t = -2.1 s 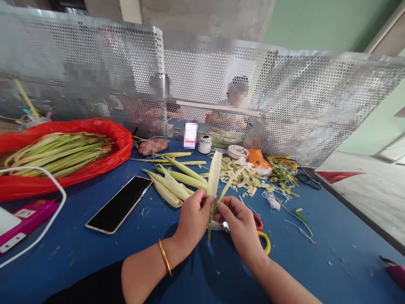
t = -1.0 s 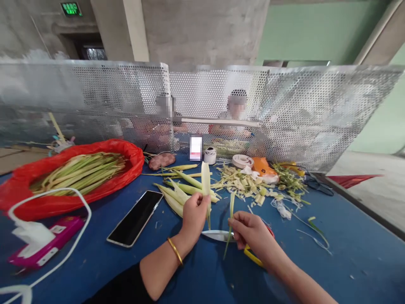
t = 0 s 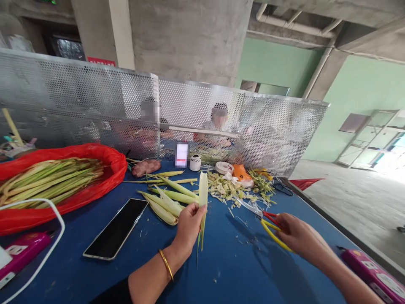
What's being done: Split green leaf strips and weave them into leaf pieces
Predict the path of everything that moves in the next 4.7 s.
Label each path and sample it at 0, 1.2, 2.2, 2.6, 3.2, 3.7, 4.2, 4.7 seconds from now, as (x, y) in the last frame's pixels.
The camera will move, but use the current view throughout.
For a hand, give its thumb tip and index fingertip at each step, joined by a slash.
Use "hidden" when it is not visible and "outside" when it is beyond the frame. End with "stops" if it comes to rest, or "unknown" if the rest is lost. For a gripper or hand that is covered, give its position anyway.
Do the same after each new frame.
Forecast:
red and yellow handled scissors: (263, 216) (249, 213) stops
wide pale green leaf: (203, 198) (214, 235) (211, 238) (211, 240) (208, 240) (207, 240) (207, 235) (205, 234)
left hand: (209, 204)/(202, 216) (214, 208)/(213, 217) (213, 208)/(211, 218) (214, 209)/(212, 217) (210, 210)/(207, 219) (209, 209)/(206, 219) stops
right hand: (281, 232)/(284, 233) (213, 210)/(214, 219) (212, 211)/(216, 221) (212, 211)/(215, 221) (212, 212)/(214, 220) (214, 206)/(216, 219) (209, 213)/(215, 222) (206, 219)/(213, 226)

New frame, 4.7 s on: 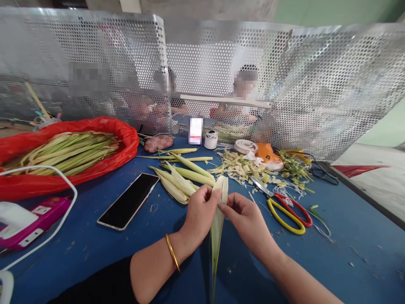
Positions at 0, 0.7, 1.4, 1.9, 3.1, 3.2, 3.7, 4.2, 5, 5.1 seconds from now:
wide pale green leaf: (218, 220) (218, 216) (220, 213) (220, 210) (217, 202) (217, 202) (216, 200) (212, 188) (209, 179) (209, 179)
pale green leaf strip: hidden hidden hidden hidden hidden hidden hidden hidden (205, 229) (214, 245)
right hand: (220, 203)/(227, 211) (219, 206)/(224, 210) (223, 202)/(229, 211) (223, 203)/(227, 211) (224, 204)/(225, 212) (225, 204)/(226, 212) (223, 205)/(225, 209) (219, 209)/(223, 219) (229, 209)/(229, 215) (233, 211)/(232, 216)

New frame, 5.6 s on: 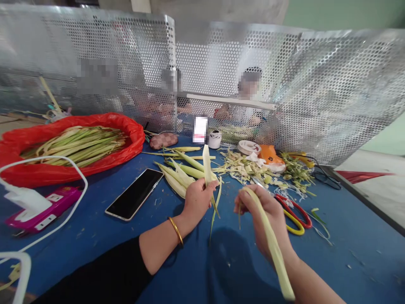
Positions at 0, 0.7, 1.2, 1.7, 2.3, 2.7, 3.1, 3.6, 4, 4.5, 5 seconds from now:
wide pale green leaf: (208, 174) (239, 209) (233, 216) (222, 218) (236, 220) (241, 215) (225, 222) (225, 224) (220, 221) (214, 215) (225, 207)
left hand: (217, 180)/(213, 192) (251, 215)/(239, 219) (233, 189)/(227, 201) (233, 189)/(228, 199) (231, 188)/(227, 198) (232, 187)/(228, 197) (237, 194)/(230, 204) (232, 195)/(230, 203) (226, 190)/(223, 197) (220, 183)/(217, 189) (229, 190)/(225, 200)
right hand: (241, 191)/(241, 199) (241, 186)/(242, 195) (230, 194)/(231, 201) (230, 196)/(231, 205) (233, 193)/(234, 202) (239, 193)/(238, 200) (235, 189)/(236, 201) (236, 193)/(242, 205) (237, 196)/(241, 205) (214, 210)/(219, 210) (229, 199)/(233, 208)

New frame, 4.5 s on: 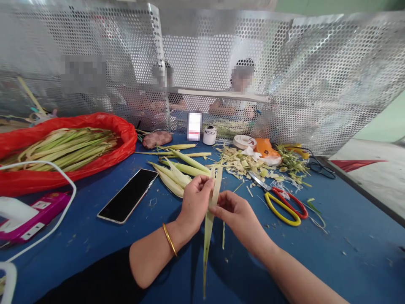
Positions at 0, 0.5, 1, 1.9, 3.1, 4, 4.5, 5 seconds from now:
wide pale green leaf: (210, 213) (221, 204) (218, 204) (219, 190) (218, 182) (221, 175) (218, 214) (205, 192)
pale green leaf strip: hidden hidden hidden (243, 216) (228, 192) (231, 177) (214, 227) (211, 190)
left hand: (215, 179)/(213, 186) (224, 187)/(220, 196) (220, 186)/(218, 193) (225, 187)/(220, 197) (224, 185)/(224, 192) (232, 191)/(224, 206) (230, 207)/(232, 220) (212, 174)/(215, 178)
right hand: (210, 207)/(215, 207) (224, 195)/(230, 204) (220, 197)/(227, 206) (221, 198)/(224, 206) (219, 198)/(219, 205) (238, 185)/(238, 196) (237, 190)/(237, 196) (213, 203)/(212, 216)

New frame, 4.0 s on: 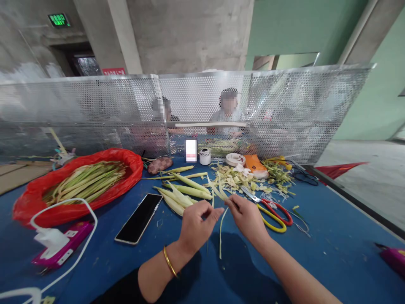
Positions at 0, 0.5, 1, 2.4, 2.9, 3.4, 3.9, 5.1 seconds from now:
wide pale green leaf: (213, 194) (213, 226) (201, 210) (207, 208) (206, 207) (206, 207) (208, 204) (201, 222)
pale green leaf strip: (221, 194) (211, 237) (206, 207) hidden hidden hidden hidden (223, 207)
left hand: (221, 206)/(217, 219) (221, 220)/(224, 230) (206, 194)/(208, 197) (208, 196)/(213, 202) (207, 199)/(210, 202) (207, 200)/(211, 203) (210, 202)/(214, 207) (202, 201)/(205, 202)
right hand: (227, 201)/(229, 210) (226, 205)/(227, 210) (207, 217)/(209, 229) (204, 223)/(205, 236) (203, 237)/(206, 233) (202, 233)/(205, 231) (206, 219)/(208, 232) (223, 213)/(227, 222)

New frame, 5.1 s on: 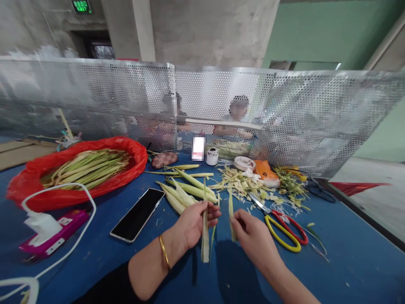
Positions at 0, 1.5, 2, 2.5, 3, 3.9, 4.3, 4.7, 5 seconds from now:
wide pale green leaf: (205, 226) (204, 227) (203, 223) (204, 224) (201, 219) (206, 223) (205, 222) (208, 217) (212, 203)
thin green leaf strip: (216, 221) (216, 221) (218, 218) (235, 215) (240, 211) (212, 233) hidden hidden hidden
left hand: (208, 203)/(212, 205) (207, 197)/(213, 200) (211, 200)/(214, 204) (210, 201)/(214, 205) (200, 193)/(205, 195) (211, 197)/(214, 199) (208, 194)/(212, 197) (213, 190)/(217, 201) (220, 202)/(223, 212)
right hand: (231, 220)/(235, 231) (216, 229)/(219, 241) (223, 233)/(222, 238) (219, 229)/(219, 234) (241, 209)/(239, 213) (214, 231)/(213, 245) (209, 243)/(210, 257) (211, 232)/(201, 245) (224, 219)/(203, 242)

